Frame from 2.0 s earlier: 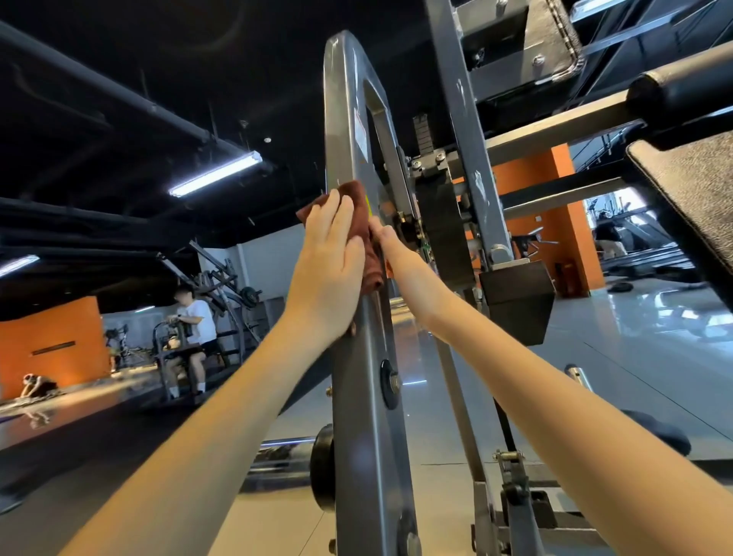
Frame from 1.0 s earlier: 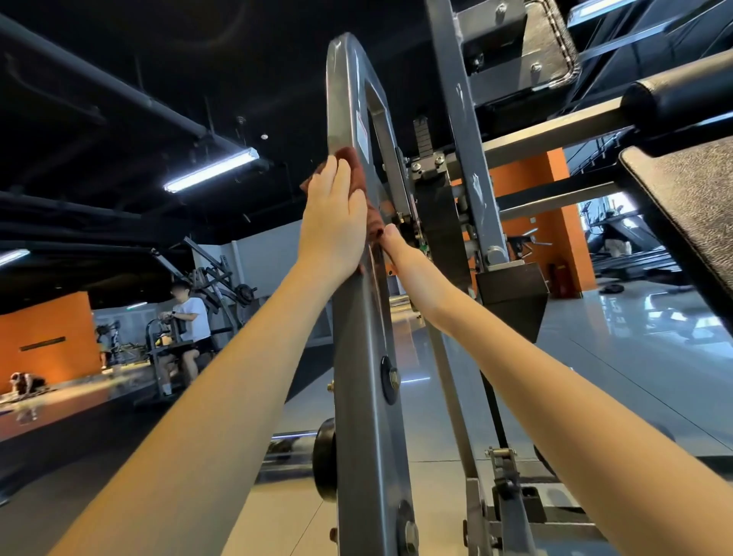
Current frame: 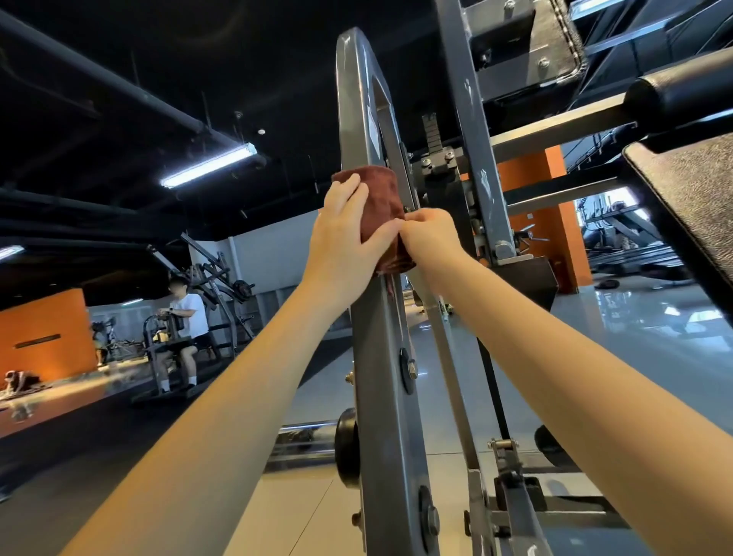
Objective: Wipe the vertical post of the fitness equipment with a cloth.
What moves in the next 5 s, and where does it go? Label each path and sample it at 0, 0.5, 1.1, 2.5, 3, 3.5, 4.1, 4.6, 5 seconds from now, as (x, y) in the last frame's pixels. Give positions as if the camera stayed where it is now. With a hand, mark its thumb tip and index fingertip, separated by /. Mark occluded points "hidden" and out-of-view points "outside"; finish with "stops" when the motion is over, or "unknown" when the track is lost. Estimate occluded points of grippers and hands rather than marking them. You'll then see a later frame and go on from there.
reddish-brown cloth: (380, 216) (381, 195) (389, 235) (395, 255) (396, 263) (410, 342) (425, 360) (430, 405) (419, 380)
left hand: (388, 215)/(358, 174) (368, 220)/(351, 194) (358, 219)/(348, 196) (366, 250)/(358, 210) (366, 248)/(358, 208) (364, 249)/(359, 210) (372, 281)/(362, 237) stops
right hand: (391, 224)/(391, 225) (388, 193)/(388, 161) (386, 234)/(371, 221) (388, 224)/(382, 204) (385, 231)/(383, 213) (395, 304)/(391, 277) (404, 314)/(396, 307) (406, 351)/(397, 346) (404, 324)/(394, 302)

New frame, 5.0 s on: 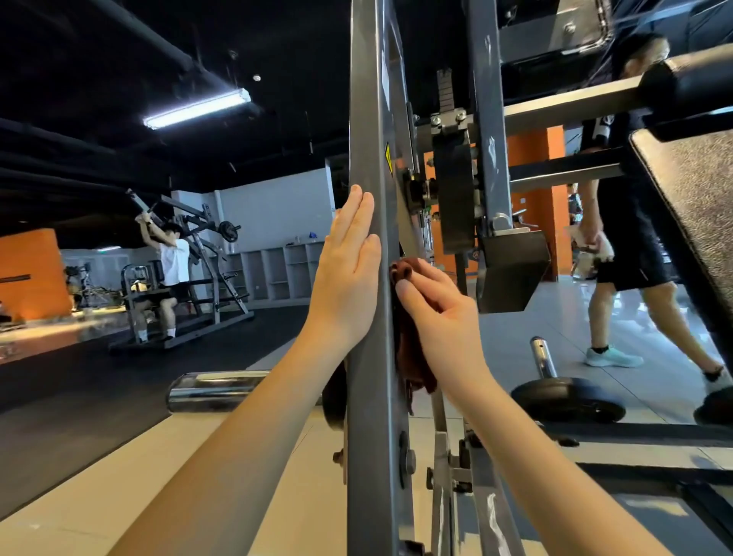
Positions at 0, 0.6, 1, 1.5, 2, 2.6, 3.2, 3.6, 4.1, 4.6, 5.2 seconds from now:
reddish-brown cloth: (410, 335) (399, 262) (403, 312) (405, 417) (414, 426) (420, 483) outside outside outside outside outside
left hand: (369, 232)/(365, 188) (369, 232)/(365, 191) (374, 235)/(366, 192) (363, 330)/(354, 277) (371, 349)/(353, 297) (365, 362)/(351, 305) (384, 427)/(356, 363) (379, 426)/(354, 365) outside/(406, 493) outside outside
right hand: (401, 280)/(393, 258) (395, 225)/(388, 200) (398, 267)/(394, 240) (401, 371)/(395, 362) (405, 371)/(390, 370) (408, 427)/(395, 409) (468, 545)/(450, 532) (470, 555)/outside outside (504, 547)/outside outside

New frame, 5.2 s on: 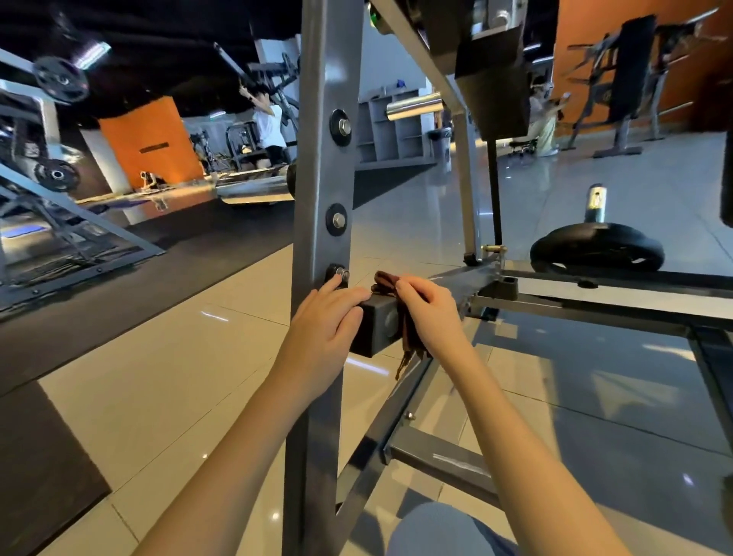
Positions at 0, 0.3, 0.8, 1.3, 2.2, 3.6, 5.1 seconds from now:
reddish-brown cloth: (405, 319) (403, 316) (406, 302) (421, 296) (429, 301) (447, 287) (434, 315)
left hand: (355, 303)/(373, 285) (368, 306)/(380, 286) (381, 307)/(381, 283) (389, 289)/(397, 279) (405, 291)/(408, 299) (400, 283)/(404, 299) (399, 281)/(403, 301)
right hand: (400, 280)/(385, 285) (397, 278)/(384, 288) (406, 275)/(393, 283) (417, 268)/(406, 274) (428, 274)/(416, 274) (447, 266)/(437, 278) (433, 294)/(438, 277)

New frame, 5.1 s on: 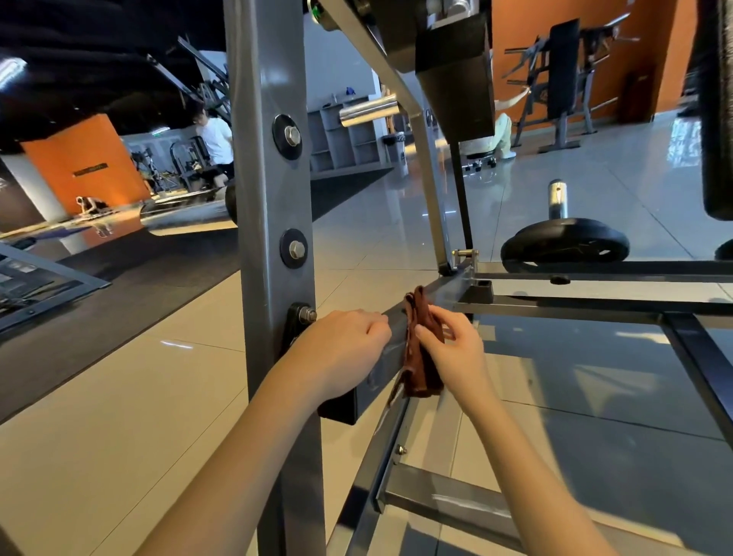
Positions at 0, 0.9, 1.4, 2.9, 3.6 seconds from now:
reddish-brown cloth: (420, 346) (400, 368) (394, 395) (419, 354) (430, 343)
left hand: (378, 319)/(385, 339) (364, 322)/(385, 318) (362, 321)/(381, 312) (397, 314)/(395, 307) (401, 314)/(401, 307)
right hand: (417, 323)/(420, 302) (393, 345)/(398, 336) (390, 367)/(398, 364) (424, 330)/(421, 328) (438, 318)/(432, 314)

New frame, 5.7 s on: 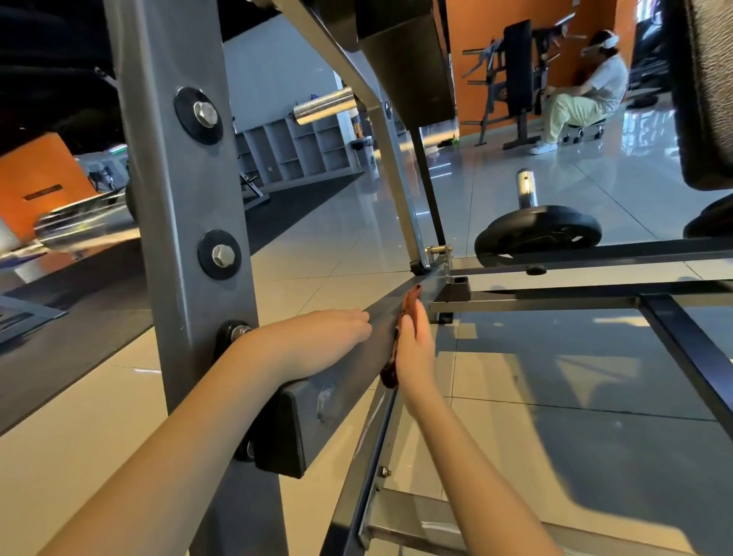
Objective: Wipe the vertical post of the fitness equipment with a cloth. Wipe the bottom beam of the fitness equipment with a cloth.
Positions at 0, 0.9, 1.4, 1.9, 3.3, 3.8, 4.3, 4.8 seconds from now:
reddish-brown cloth: (401, 335) (365, 378) (318, 428) (339, 476) (437, 524) (445, 526) (472, 538) (450, 543)
left hand: (355, 319)/(369, 330) (321, 350)/(334, 346) (268, 383)/(295, 340) (290, 539)/(292, 444) (422, 554)/(415, 504) (424, 550)/(415, 503) (423, 550)/(415, 508) (413, 544)/(409, 506)
right hand: (408, 313)/(414, 292) (367, 355)/(377, 314) (323, 403)/(325, 350) (350, 482)/(341, 430) (426, 483)/(430, 487) (442, 514)/(443, 498) (471, 547)/(470, 520) (443, 549)/(436, 521)

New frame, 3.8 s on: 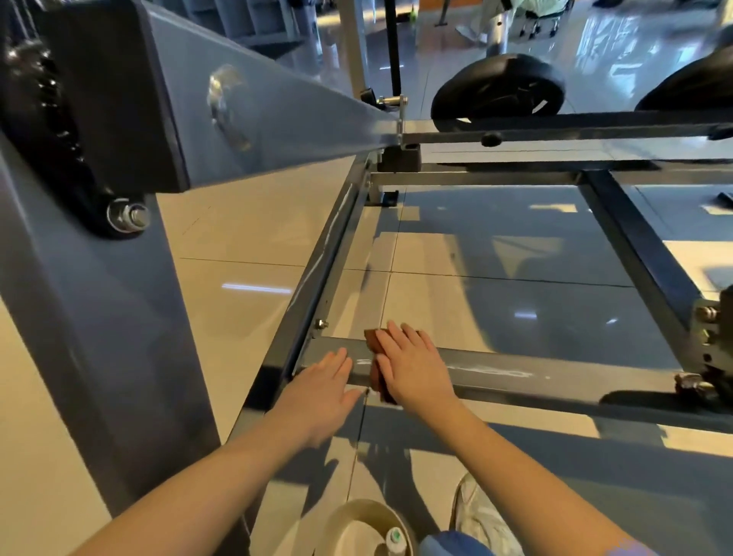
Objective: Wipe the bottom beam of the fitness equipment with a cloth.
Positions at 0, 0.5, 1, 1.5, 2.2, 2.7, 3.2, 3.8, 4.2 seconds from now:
reddish-brown cloth: (381, 365) (407, 371) (386, 376) (381, 387) (387, 382) (376, 384) (377, 385) (422, 393) (426, 389)
left hand: (361, 382)/(353, 346) (360, 382)/(353, 350) (350, 378)/(346, 350) (339, 380)/(335, 352) (340, 382)/(336, 353) (342, 381)/(336, 351) (343, 374)/(340, 346) (361, 384)/(360, 353) (376, 384)/(373, 351)
right hand: (380, 353)/(381, 343) (407, 376)/(405, 359) (380, 380)/(374, 361) (356, 371)/(343, 353) (393, 401)/(376, 373) (376, 385)/(370, 368) (369, 371)/(375, 363) (425, 386)/(424, 375) (420, 400)/(427, 371)

